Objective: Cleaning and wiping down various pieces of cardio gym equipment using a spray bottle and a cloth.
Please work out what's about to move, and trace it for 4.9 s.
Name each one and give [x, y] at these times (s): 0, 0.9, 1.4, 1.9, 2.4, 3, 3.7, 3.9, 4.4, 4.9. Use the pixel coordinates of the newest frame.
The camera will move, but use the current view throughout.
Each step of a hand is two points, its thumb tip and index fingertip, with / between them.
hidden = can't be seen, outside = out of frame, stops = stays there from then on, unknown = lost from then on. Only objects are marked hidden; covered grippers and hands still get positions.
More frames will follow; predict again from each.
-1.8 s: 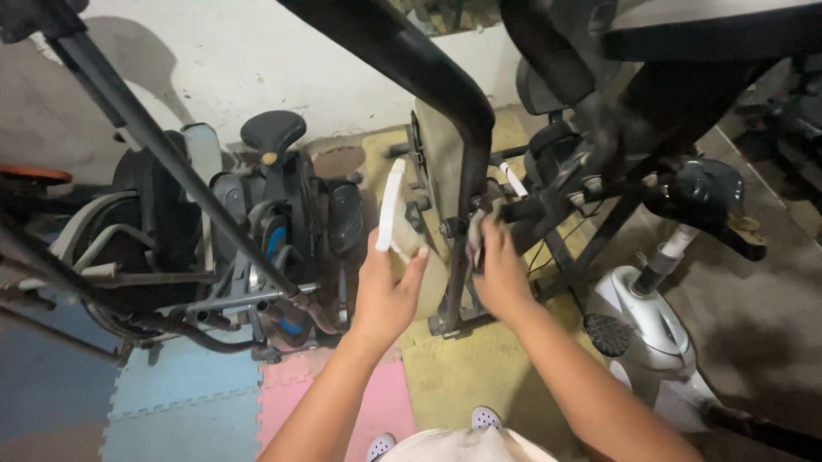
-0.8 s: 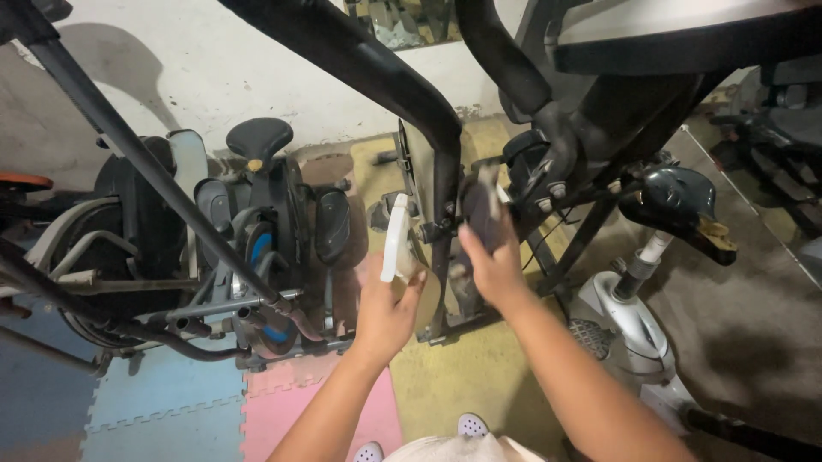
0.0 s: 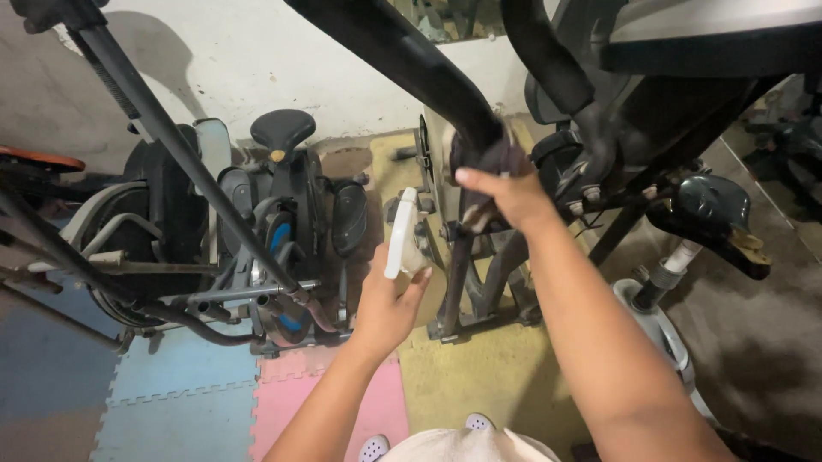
spray bottle with white trigger: [412, 266] [402, 251] [409, 255] [398, 250] [405, 252] [417, 256] [413, 262] [400, 265] [401, 269] [409, 272]
dark grey-beige cloth: [485, 164] [483, 161] [482, 162] [475, 150] [480, 163] [485, 200] [469, 196] [473, 224] [478, 216] [470, 214]
left hand: [431, 270]/[405, 243] [421, 257]/[395, 233] [428, 264]/[401, 239] [421, 257]/[393, 230] [427, 259]/[401, 237] [438, 261]/[416, 244] [436, 270]/[411, 248] [416, 272]/[394, 250] [418, 277]/[395, 251] [425, 280]/[404, 262]
right hand: [449, 178]/[470, 146] [433, 155]/[497, 114] [447, 189]/[462, 152] [424, 144]/[510, 104] [429, 169]/[470, 137] [450, 188]/[490, 163] [434, 233]/[498, 144] [471, 256]/[478, 199] [476, 226]/[477, 204] [448, 235]/[466, 200]

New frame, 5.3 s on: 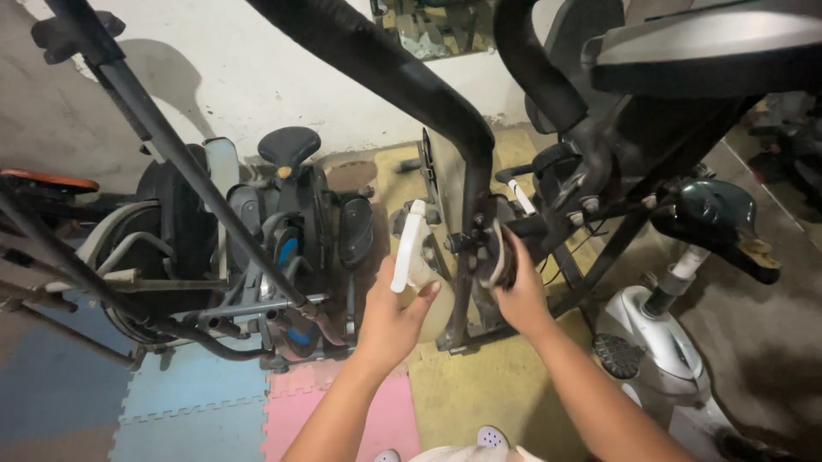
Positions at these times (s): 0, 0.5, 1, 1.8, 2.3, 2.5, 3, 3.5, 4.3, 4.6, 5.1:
spray bottle with white trigger: [421, 278] [385, 283] [388, 290] [398, 293] [430, 295] [434, 293] [452, 285] [467, 279] [487, 295] [473, 298] [451, 293]
dark grey-beige cloth: [495, 253] [416, 239] [495, 273] [527, 269] [478, 229] [487, 235] [478, 247] [498, 234] [504, 239] [510, 261] [467, 275]
left hand: [442, 286]/[417, 262] [405, 289]/[379, 263] [411, 297]/[383, 265] [418, 300]/[393, 271] [440, 310]/[423, 283] [444, 308]/[429, 281] [461, 300]/[449, 280] [488, 291]/[463, 267] [506, 299]/[477, 283] [492, 306]/[463, 289] [468, 304]/[448, 279]
right hand: [493, 274]/[508, 226] [437, 257]/[434, 224] [502, 286]/[491, 260] [538, 280]/[527, 250] [475, 252]/[487, 207] [515, 250]/[492, 227] [490, 272]/[491, 237] [495, 256]/[502, 224] [498, 282]/[477, 247] [513, 269]/[494, 246] [449, 311]/[446, 286]

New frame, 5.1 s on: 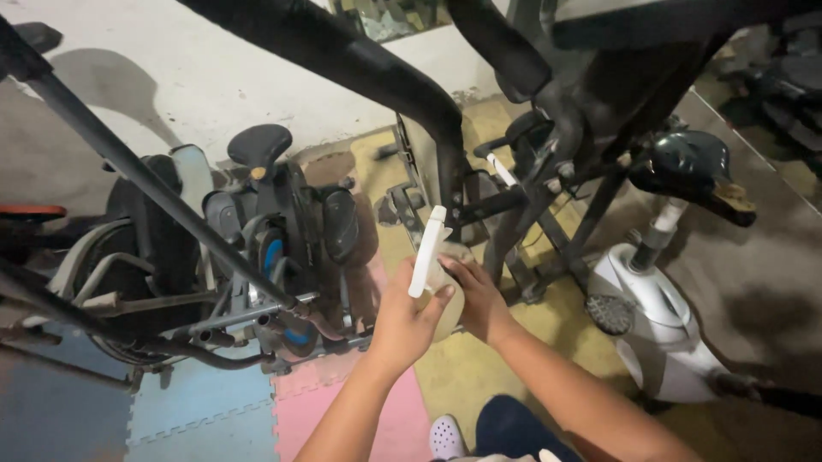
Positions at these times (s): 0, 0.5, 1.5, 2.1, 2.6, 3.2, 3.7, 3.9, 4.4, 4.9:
spray bottle with white trigger: [437, 278] [455, 281] [500, 268] [500, 272] [499, 269] [482, 263] [476, 262] [476, 266] [460, 273] [434, 270]
dark grey-beige cloth: [455, 258] [491, 198] [503, 201] [523, 229] [501, 201] [504, 210] [513, 221] [475, 209] [461, 239] [435, 234]
left hand: [454, 287]/[433, 265] [473, 288]/[452, 266] [523, 269]/[483, 253] [523, 277]/[490, 256] [524, 269]/[495, 253] [509, 263]/[474, 245] [500, 264]/[468, 246] [503, 266]/[465, 247] [481, 269]/[449, 257] [451, 270]/[426, 257]
right hand: [440, 296]/[435, 271] [492, 227]/[489, 188] [519, 210]/[503, 183] [546, 258]/[538, 221] [506, 205]/[492, 179] [522, 225]/[507, 192] [524, 243]/[516, 213] [484, 228]/[472, 192] [469, 273]/[455, 261] [461, 247]/[435, 236]

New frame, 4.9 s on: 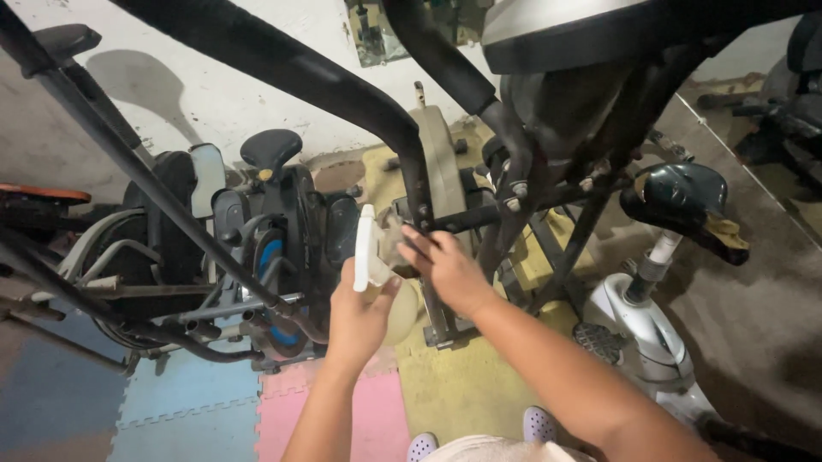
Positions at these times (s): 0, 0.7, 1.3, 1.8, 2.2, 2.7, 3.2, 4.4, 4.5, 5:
spray bottle with white trigger: [383, 278] [416, 281] [424, 269] [421, 275] [423, 275] [424, 272] [419, 271] [416, 285] stops
dark grey-beige cloth: [397, 244] [445, 223] [459, 193] [456, 218] [456, 217] [456, 191] [460, 220] [451, 223] stops
left hand: [398, 280]/[378, 265] [432, 287]/[411, 269] [442, 274]/[424, 260] [438, 280]/[419, 262] [443, 279]/[425, 260] [439, 278]/[419, 259] [436, 275]/[415, 260] [427, 294]/[415, 278] stops
right hand: [423, 259]/[397, 246] [448, 246]/[437, 222] [457, 219]/[444, 190] [480, 246]/[458, 213] [463, 238]/[450, 212] [461, 221]/[442, 186] [479, 245]/[457, 222] [451, 236]/[443, 210] [450, 240]/[445, 214] [453, 254]/[441, 220]

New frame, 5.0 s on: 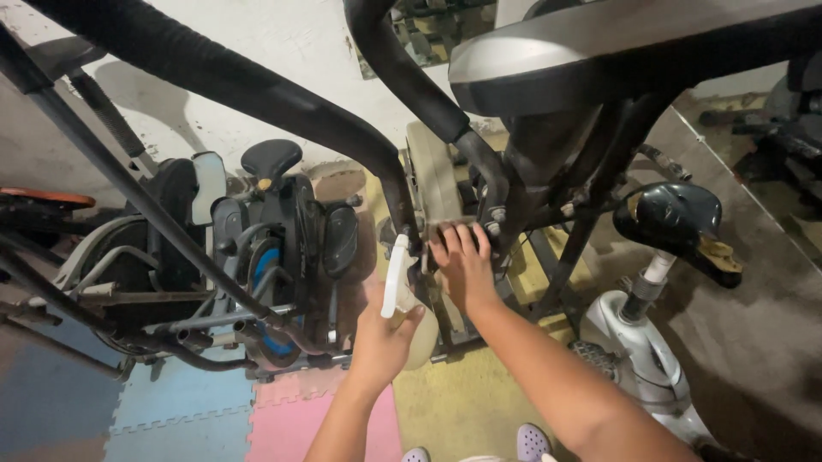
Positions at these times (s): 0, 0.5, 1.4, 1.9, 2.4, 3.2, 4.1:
spray bottle with white trigger: [407, 305] [409, 307] [447, 327] [547, 339] [586, 352] [564, 329] [574, 317]
dark grey-beige cloth: [439, 239] [438, 246] [492, 302] [535, 283] [540, 297] [528, 306] [502, 313]
left hand: [417, 314]/[407, 298] [419, 315]/[409, 296] [456, 338]/[446, 309] [561, 364]/[558, 323] [608, 355]/[592, 318] [588, 337]/[573, 303] [514, 316]/[520, 296]
right hand: [447, 270]/[434, 237] [445, 249]/[451, 245] [515, 326]/[499, 287] [555, 321]/[548, 292] [573, 327]/[556, 285] [560, 375]/[557, 270] [549, 308]/[545, 252]

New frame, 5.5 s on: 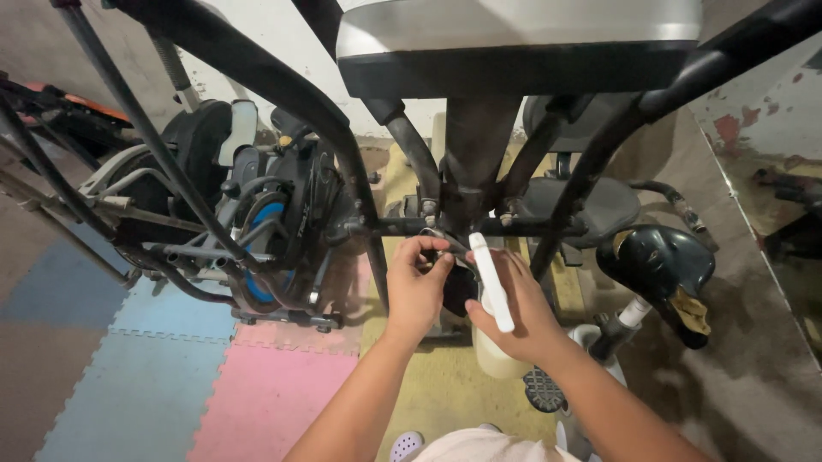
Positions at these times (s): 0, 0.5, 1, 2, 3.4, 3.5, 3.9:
spray bottle with white trigger: [496, 314] [515, 331] [518, 324] [524, 299] [526, 294] stops
dark grey-beige cloth: [453, 272] [454, 288] [457, 284] [445, 228] [431, 244] [433, 233] [446, 251]
left hand: [450, 257]/[446, 248] [448, 275]/[446, 268] [445, 263]/[439, 267] [477, 249]/[486, 234] [455, 266]/[452, 261] [459, 255]/[454, 254] [463, 272]/[463, 250]
right hand: [466, 300]/[464, 256] [497, 325]/[495, 274] [499, 318]/[501, 267] [499, 284]/[507, 236] [502, 282]/[513, 232] stops

